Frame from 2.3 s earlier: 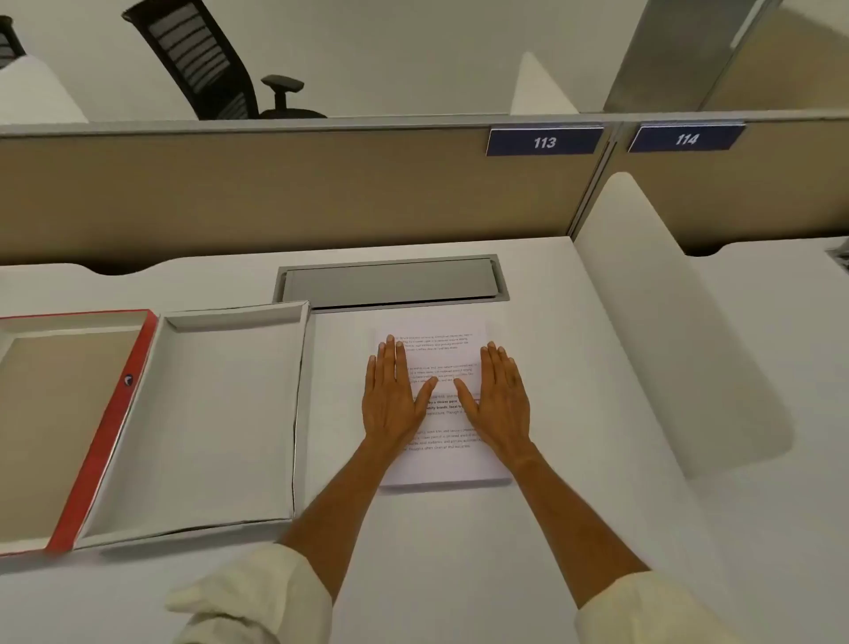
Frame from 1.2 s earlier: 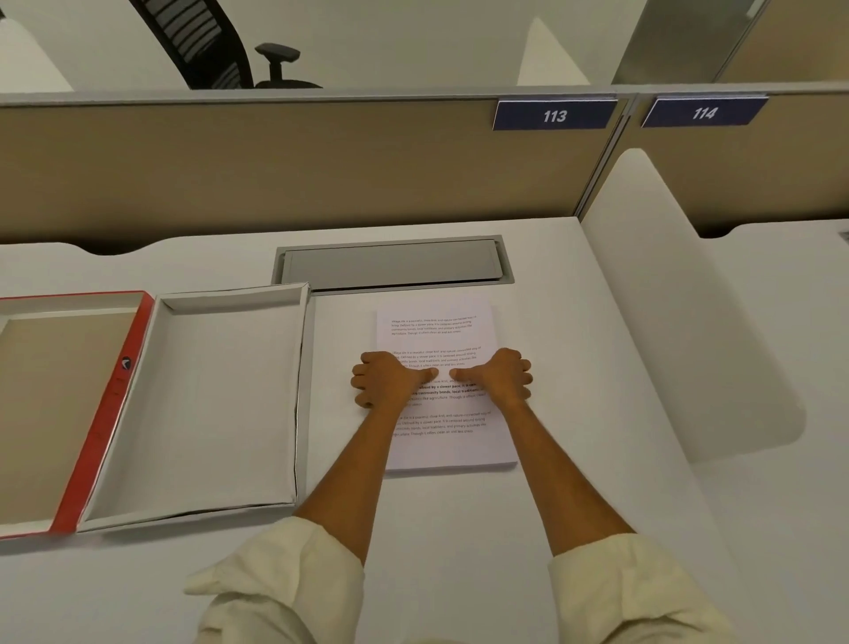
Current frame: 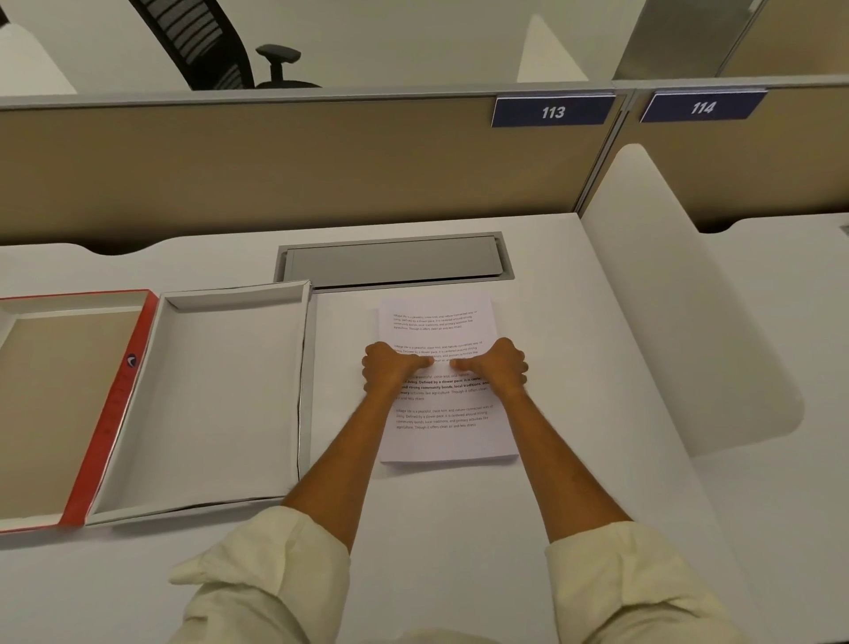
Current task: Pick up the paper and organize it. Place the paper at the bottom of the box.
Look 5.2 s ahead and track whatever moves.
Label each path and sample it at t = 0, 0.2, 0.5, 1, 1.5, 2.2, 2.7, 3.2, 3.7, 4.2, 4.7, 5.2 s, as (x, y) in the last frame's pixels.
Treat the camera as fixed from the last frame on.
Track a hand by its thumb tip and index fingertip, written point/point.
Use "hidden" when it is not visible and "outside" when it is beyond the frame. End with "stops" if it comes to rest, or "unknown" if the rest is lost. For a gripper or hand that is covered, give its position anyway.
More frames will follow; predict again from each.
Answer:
stack of printed paper: (443, 376) (443, 375) (441, 373) (455, 311) (461, 340) (459, 340) (458, 336) (441, 323) (360, 357) (247, 379) (197, 390) (202, 388)
left hand: (431, 358)/(391, 353) (429, 365)/(387, 355) (428, 363)/(389, 347) (434, 302)/(383, 283) (442, 334)/(394, 311) (442, 342)/(391, 310) (439, 335)/(396, 315) (424, 316)/(375, 293) (349, 344)/(308, 325) (240, 366)/(210, 352) (194, 386)/(169, 372) (198, 383)/(175, 366)
right hand: (453, 360)/(492, 352) (454, 360)/(492, 353) (450, 361)/(491, 345) (471, 301)/(521, 285) (477, 336)/(531, 316) (467, 342)/(531, 310) (469, 335)/(528, 316) (451, 314)/(507, 304) (376, 343)/(430, 324) (260, 367)/(318, 341) (215, 380)/(269, 354) (222, 379)/(263, 354)

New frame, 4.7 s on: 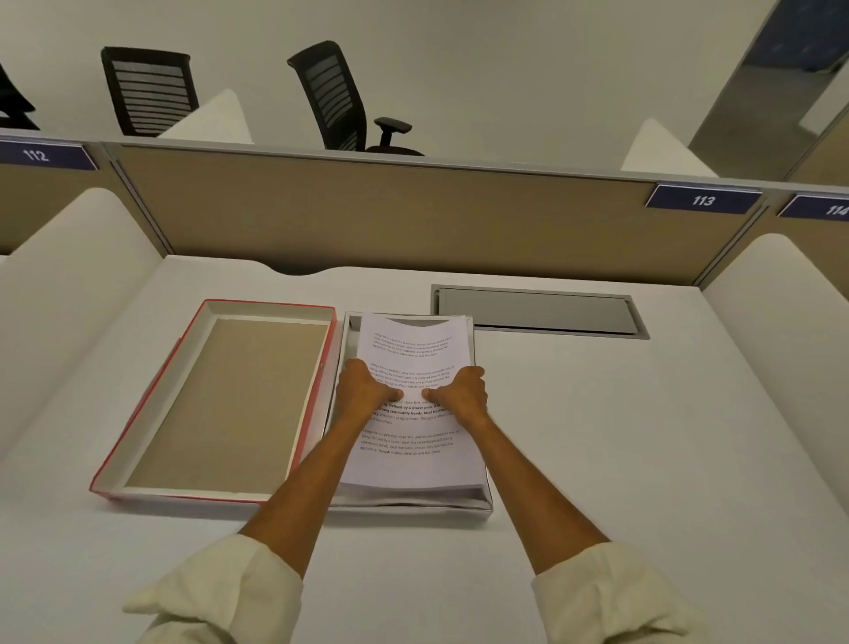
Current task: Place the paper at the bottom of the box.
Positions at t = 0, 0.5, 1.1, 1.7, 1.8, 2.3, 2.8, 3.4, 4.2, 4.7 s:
left hand: (404, 395)/(378, 379) (400, 393)/(376, 375) (401, 397)/(372, 381) (402, 400)/(372, 386) (403, 399)/(370, 385) (397, 396)/(362, 388) (390, 402)/(364, 394) (391, 386)/(367, 385) (425, 436)/(416, 439) (418, 434)/(415, 444)
right hand: (423, 392)/(462, 376) (421, 392)/(450, 376) (424, 400)/(451, 383) (429, 399)/(445, 387) (430, 398)/(448, 386) (440, 402)/(463, 389) (451, 396)/(463, 392) (451, 381)/(464, 376) (418, 327)/(417, 330) (420, 326)/(412, 334)

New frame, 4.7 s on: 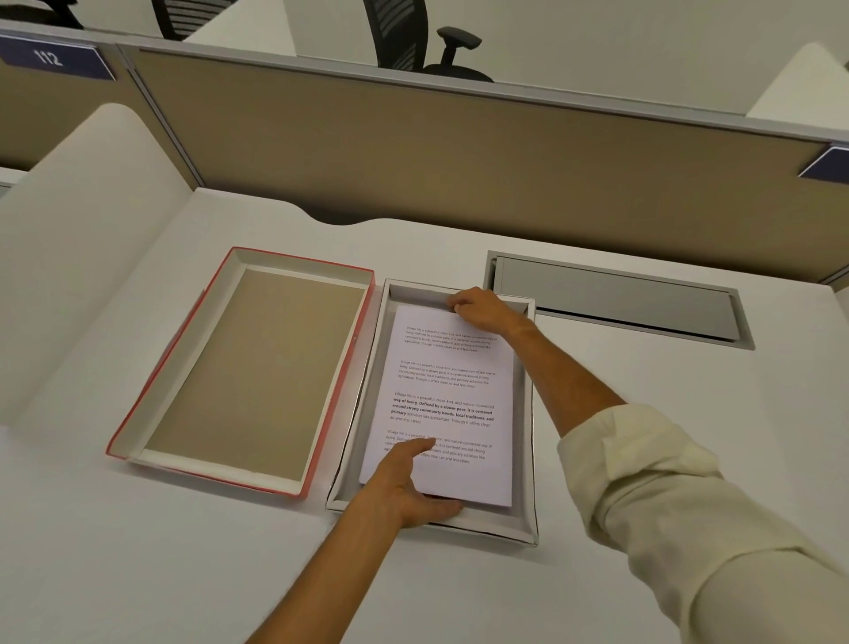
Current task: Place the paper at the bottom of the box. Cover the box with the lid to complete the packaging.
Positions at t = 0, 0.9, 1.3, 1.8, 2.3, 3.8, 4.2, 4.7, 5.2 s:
red box lid: (259, 368) (259, 368) (259, 368) (259, 368) (259, 368) (256, 373) (256, 372) (227, 361) (230, 378)
left hand: (452, 447)/(446, 455) (450, 443)/(446, 454) (448, 444)/(446, 455) (440, 440)/(444, 452) (377, 398)/(386, 443) (175, 370)/(157, 347) (160, 365)/(154, 352) (112, 342)/(122, 320) (158, 319)/(151, 319)
right hand: (465, 309)/(455, 316) (463, 311)/(449, 317) (463, 312)/(449, 318) (463, 308)/(455, 321) (427, 298)/(414, 296) (321, 393)/(334, 369) (321, 397)/(327, 369) (288, 350)/(322, 322) (184, 248)/(205, 277)

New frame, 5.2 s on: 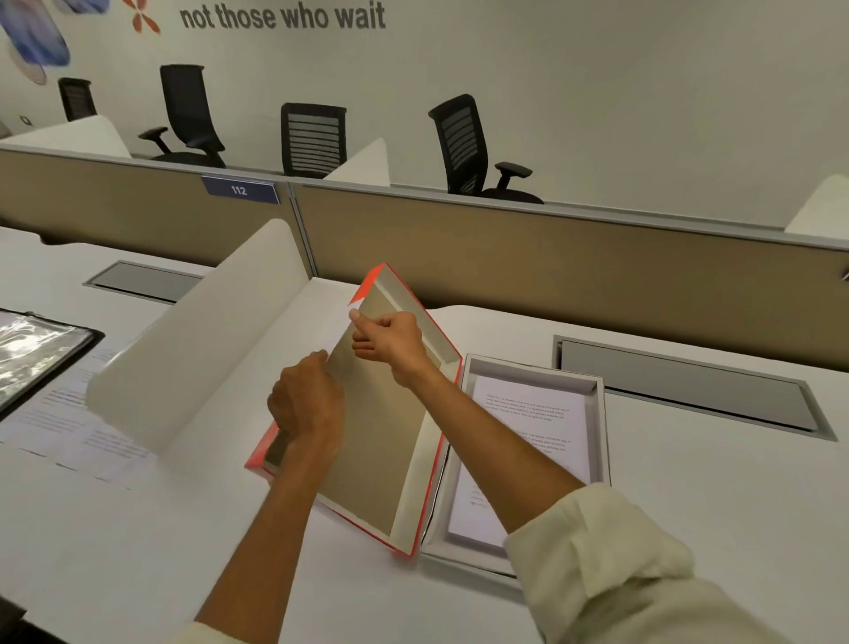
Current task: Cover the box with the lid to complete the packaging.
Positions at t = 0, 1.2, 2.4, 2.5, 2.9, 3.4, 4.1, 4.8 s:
red box lid: (365, 414) (455, 382) (533, 463) stops
left hand: (326, 363)/(316, 363) (397, 386)/(397, 395) (467, 417)/(449, 387) (468, 418)/(451, 388) (469, 422)/(453, 391) (469, 420)/(453, 389) (512, 446)/(487, 401) (509, 452)/(484, 411)
right hand: (352, 313)/(356, 336) (474, 324)/(470, 321) (623, 437)/(609, 450) (624, 440)/(610, 454) (623, 447)/(608, 459) (619, 445)/(606, 457) (559, 462)/(596, 427) (555, 467)/(592, 434)

